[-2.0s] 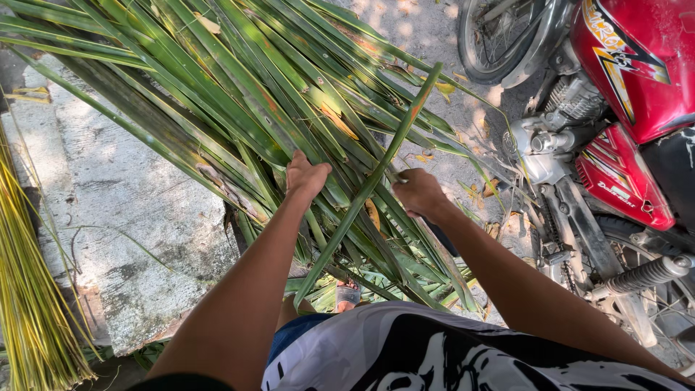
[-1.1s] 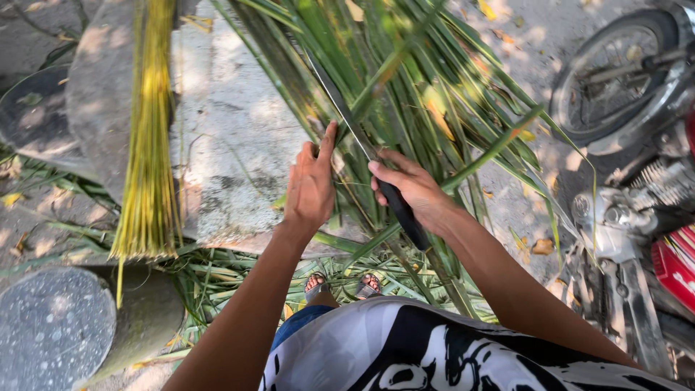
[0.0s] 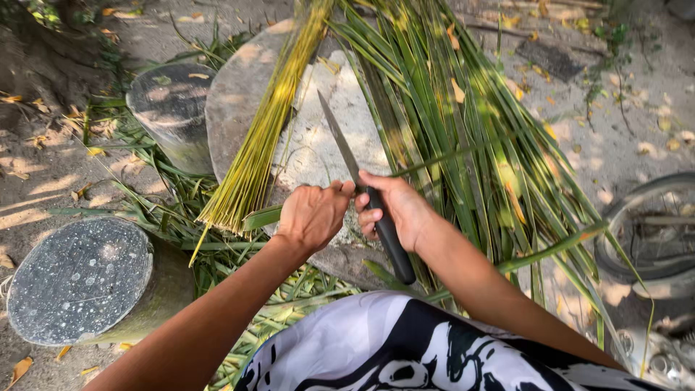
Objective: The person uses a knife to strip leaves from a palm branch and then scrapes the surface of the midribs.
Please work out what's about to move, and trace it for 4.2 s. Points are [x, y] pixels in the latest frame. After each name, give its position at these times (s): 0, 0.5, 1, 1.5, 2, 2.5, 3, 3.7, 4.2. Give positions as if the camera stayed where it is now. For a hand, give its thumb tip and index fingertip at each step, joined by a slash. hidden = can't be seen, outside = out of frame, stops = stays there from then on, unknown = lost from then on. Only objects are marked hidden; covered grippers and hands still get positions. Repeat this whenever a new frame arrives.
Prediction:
black-handled knife: [364, 189] [359, 167] [361, 152] [357, 159] [375, 136] [355, 179] [397, 178] [351, 187] [399, 174]
green palm leaflet with thin midrib: [429, 163] [417, 105] [463, 114] [458, 105] [401, 81] [424, 113] [408, 157] [418, 130] [392, 145]
left hand: [337, 200]/[339, 194] [332, 168]/[340, 160] [331, 161]/[338, 150] [341, 159]/[342, 151] [334, 157]/[339, 160] [334, 184]/[341, 176] [321, 184]/[320, 186] [324, 187]/[327, 190] [295, 202]/[304, 195]
right hand: [361, 169]/[361, 189] [363, 157]/[362, 171] [366, 140]/[372, 157] [359, 150]/[359, 162] [377, 161]/[388, 119] [356, 180]/[353, 178] [394, 163]/[399, 172] [353, 187]/[352, 178] [395, 161]/[396, 172]

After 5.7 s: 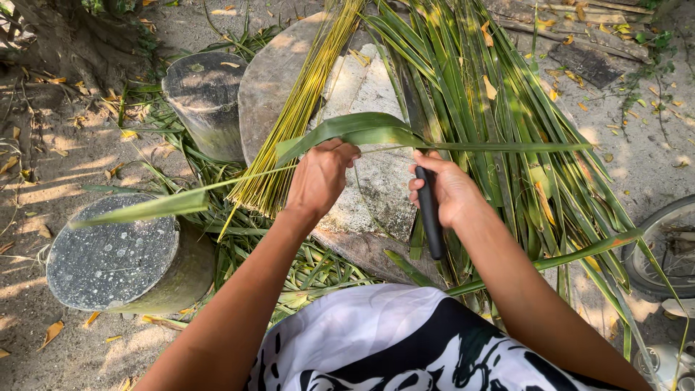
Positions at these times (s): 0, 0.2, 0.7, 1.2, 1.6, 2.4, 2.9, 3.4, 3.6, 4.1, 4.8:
black-handled knife: [419, 163] [395, 174] [402, 180] [441, 171] [363, 191] [453, 166] [403, 173] [419, 176] [466, 167] [473, 174] [447, 173]
green palm leaflet with thin midrib: [353, 147] [354, 152] [371, 160] [404, 155] [403, 169] [404, 175] [362, 168] [373, 170] [345, 167] [362, 172] [343, 178]
left hand: [339, 159]/[355, 155] [352, 164]/[365, 159] [368, 169]/[379, 165] [323, 173]/[327, 184] [347, 182]/[346, 189] [311, 206]/[322, 213] [376, 160]/[383, 158] [381, 167]/[381, 167] [345, 168]/[350, 175] [349, 175]/[358, 177] [363, 178]/[366, 184]
right hand: [414, 152]/[419, 160] [392, 166]/[399, 171] [400, 172]/[406, 175] [437, 157]/[439, 164] [364, 191]/[360, 188] [453, 159]/[450, 169] [408, 168]/[405, 173] [421, 170]/[424, 168] [457, 163]/[461, 163] [465, 169]/[469, 166] [443, 169]/[449, 168]

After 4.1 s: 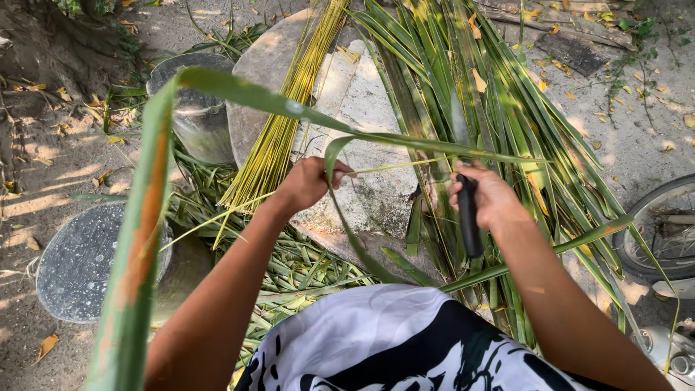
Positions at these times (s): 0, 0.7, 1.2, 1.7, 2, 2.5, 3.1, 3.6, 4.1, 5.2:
black-handled knife: [464, 168] [438, 169] [455, 168] [426, 171] [401, 175] [416, 162] [394, 155] [433, 158] [412, 146] [387, 170]
green palm leaflet with thin midrib: [353, 172] [334, 179] [305, 198] [329, 194] [348, 197] [305, 216] [326, 196] [333, 173] [346, 199] [343, 186]
left hand: [339, 175]/[349, 177] [354, 178]/[357, 183] [308, 191]/[311, 198] [346, 189]/[350, 197] [371, 194]/[375, 194] [312, 221]/[316, 200] [308, 189]/[307, 181] [329, 178]/[332, 195] [345, 206]/[343, 219] [338, 196]/[339, 210]
right hand: [456, 164]/[459, 160] [434, 166]/[440, 164] [456, 170]/[451, 173] [408, 170]/[414, 168] [384, 171]/[384, 175] [392, 161]/[390, 164] [373, 138]/[371, 141] [414, 135]/[412, 143] [405, 144]/[382, 149] [394, 161]/[357, 174]

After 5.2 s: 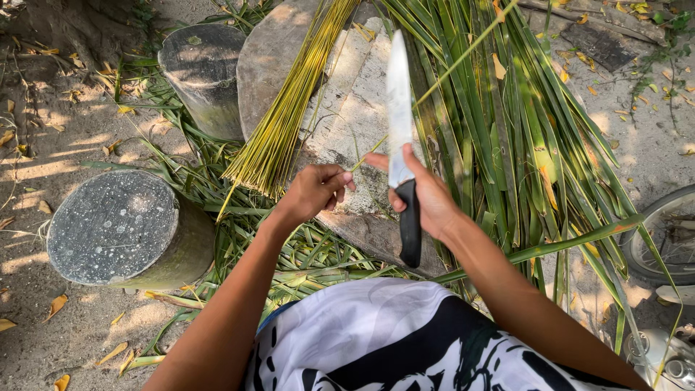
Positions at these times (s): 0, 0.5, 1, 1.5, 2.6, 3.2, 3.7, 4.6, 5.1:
black-handled knife: [403, 152] [470, 135] [372, 186] [431, 179] [452, 173] [419, 184] [445, 177] [461, 169] [482, 171]
green palm leaflet with thin midrib: [356, 166] [356, 184] [369, 170] [381, 174] [380, 177] [403, 159] [375, 166] [385, 164] [333, 172]
left hand: [350, 176]/[350, 191] [335, 204]/[333, 206] [356, 185]/[361, 188] [351, 187]/[357, 190] [341, 192]/[349, 197] [386, 164]/[395, 163] [361, 172]/[363, 169] [375, 165]/[380, 166] [325, 174]/[330, 174]
right hand: [412, 143]/[372, 155] [481, 120]/[445, 121] [370, 187]/[367, 173] [422, 164]/[419, 159] [441, 159]/[447, 149] [409, 169]/[408, 157] [440, 156]/[443, 153] [454, 155]/[459, 155] [479, 156]/[484, 155]

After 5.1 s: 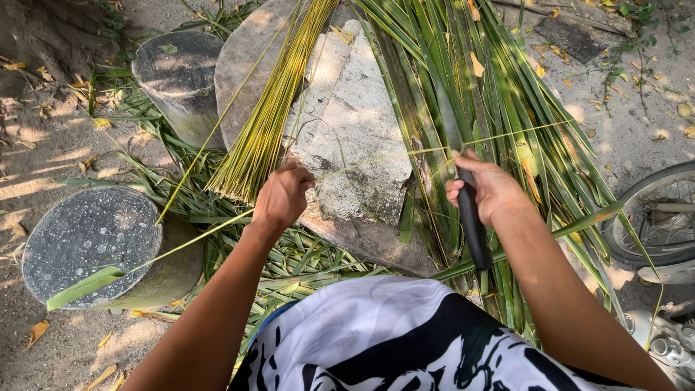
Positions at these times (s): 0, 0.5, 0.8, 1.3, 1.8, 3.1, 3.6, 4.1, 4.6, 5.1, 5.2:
black-handled knife: [460, 168] [423, 189] [486, 171] [370, 176] [360, 164] [413, 178] [499, 202] [439, 217] [417, 197] [462, 184] [438, 192]
green palm leaflet with thin midrib: [315, 179] [385, 171] [308, 177] [366, 134] [342, 156] [302, 246] [192, 200] [306, 195] [381, 217] [293, 208] [286, 212]
left hand: [307, 181]/[312, 181] [384, 171]/[391, 171] [309, 172]/[312, 176] [368, 134]/[367, 131] [342, 137]/[342, 139] [139, 249]/[145, 235] [191, 190]/[194, 182] [297, 188]/[311, 193] [377, 214]/[380, 233] [264, 216]/[270, 215] [287, 213]/[290, 206]
right hand: [457, 155]/[462, 153] [417, 177]/[424, 163] [483, 152]/[487, 156] [349, 183]/[348, 176] [337, 162]/[337, 163] [388, 178]/[391, 178] [467, 184]/[489, 188] [429, 220]/[424, 211] [417, 193]/[411, 181] [464, 165]/[456, 172] [440, 177]/[430, 184]

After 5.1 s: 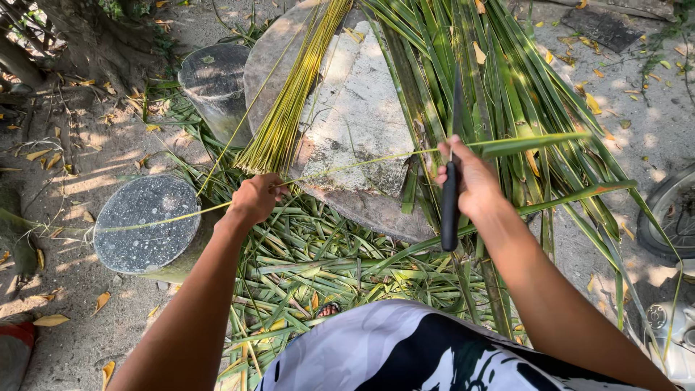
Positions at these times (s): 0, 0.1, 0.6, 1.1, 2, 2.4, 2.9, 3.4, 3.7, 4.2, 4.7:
black-handled knife: [453, 154] [430, 163] [389, 177] [456, 166] [458, 176] [429, 184] [381, 201] [432, 172] [453, 176] [439, 187] [385, 208]
green palm leaflet with thin midrib: [299, 179] [292, 183] [282, 231] [268, 237] [270, 217] [312, 206] [335, 199] [331, 209] [261, 249] [338, 197] [355, 197]
left hand: [275, 190]/[281, 190] [295, 186]/[298, 181] [362, 173]/[368, 176] [339, 181]/[348, 190] [362, 176]/[360, 181] [343, 182]/[350, 182] [360, 186]/[365, 182] [359, 190]/[360, 190] [353, 195]/[355, 194] [348, 191]/[347, 190] [360, 193]/[364, 187]
right hand: [453, 136]/[448, 144] [430, 147]/[423, 156] [383, 162]/[380, 176] [439, 161]/[456, 147] [445, 171]/[456, 147] [424, 173]/[426, 155] [371, 200]/[377, 174] [415, 173]/[444, 131] [439, 168]/[451, 143] [434, 173]/[437, 164] [370, 199]/[369, 179]

